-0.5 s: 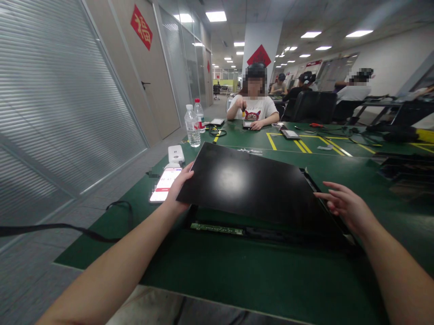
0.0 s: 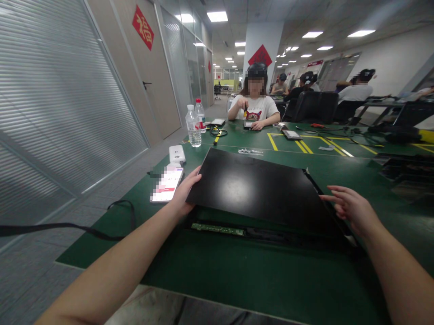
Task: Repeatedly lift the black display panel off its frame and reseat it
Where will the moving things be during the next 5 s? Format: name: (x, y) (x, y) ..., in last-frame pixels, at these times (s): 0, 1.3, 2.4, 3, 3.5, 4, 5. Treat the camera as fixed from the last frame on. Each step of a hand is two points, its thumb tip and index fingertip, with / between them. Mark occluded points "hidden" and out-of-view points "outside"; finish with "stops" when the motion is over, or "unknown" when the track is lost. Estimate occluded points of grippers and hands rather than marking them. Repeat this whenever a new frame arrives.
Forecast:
left hand: (204, 175)/(206, 165) (210, 179)/(211, 168) (209, 180)/(211, 173) stops
right hand: (328, 192)/(328, 189) (328, 192)/(329, 191) (323, 195)/(323, 198) stops

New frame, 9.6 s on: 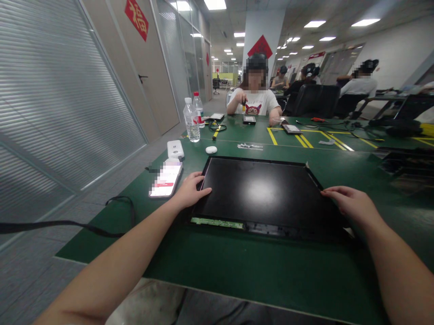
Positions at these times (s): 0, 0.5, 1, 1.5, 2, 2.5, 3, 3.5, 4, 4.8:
left hand: (211, 189)/(208, 181) (212, 192)/(209, 180) (212, 213)/(221, 197) (209, 215)/(223, 205) (208, 215)/(223, 206) (204, 187)/(205, 182) (199, 189)/(207, 185) (199, 191)/(209, 184) (201, 184)/(204, 176) (203, 175)/(205, 168)

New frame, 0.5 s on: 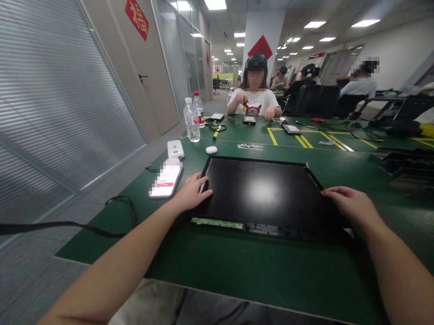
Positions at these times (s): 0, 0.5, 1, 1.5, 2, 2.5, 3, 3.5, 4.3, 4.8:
left hand: (212, 192)/(209, 180) (212, 213)/(221, 197) (209, 216)/(224, 205) (208, 215)/(224, 206) (204, 187)/(205, 182) (199, 189)/(207, 185) (199, 191)/(209, 184) (201, 185)/(204, 176) (203, 175)/(205, 168) (203, 174)/(203, 168)

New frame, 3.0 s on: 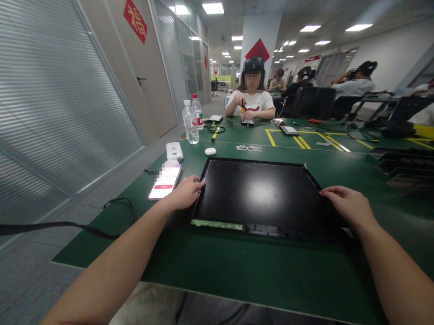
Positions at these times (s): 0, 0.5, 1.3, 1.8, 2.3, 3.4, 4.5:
black display panel: (260, 193) (259, 193) (257, 188) (256, 187) (256, 188) (258, 183) hidden
left hand: (198, 192)/(208, 186) (201, 186)/(203, 178) (202, 176)/(204, 170) (202, 176)/(202, 170) (206, 181)/(205, 172) unknown

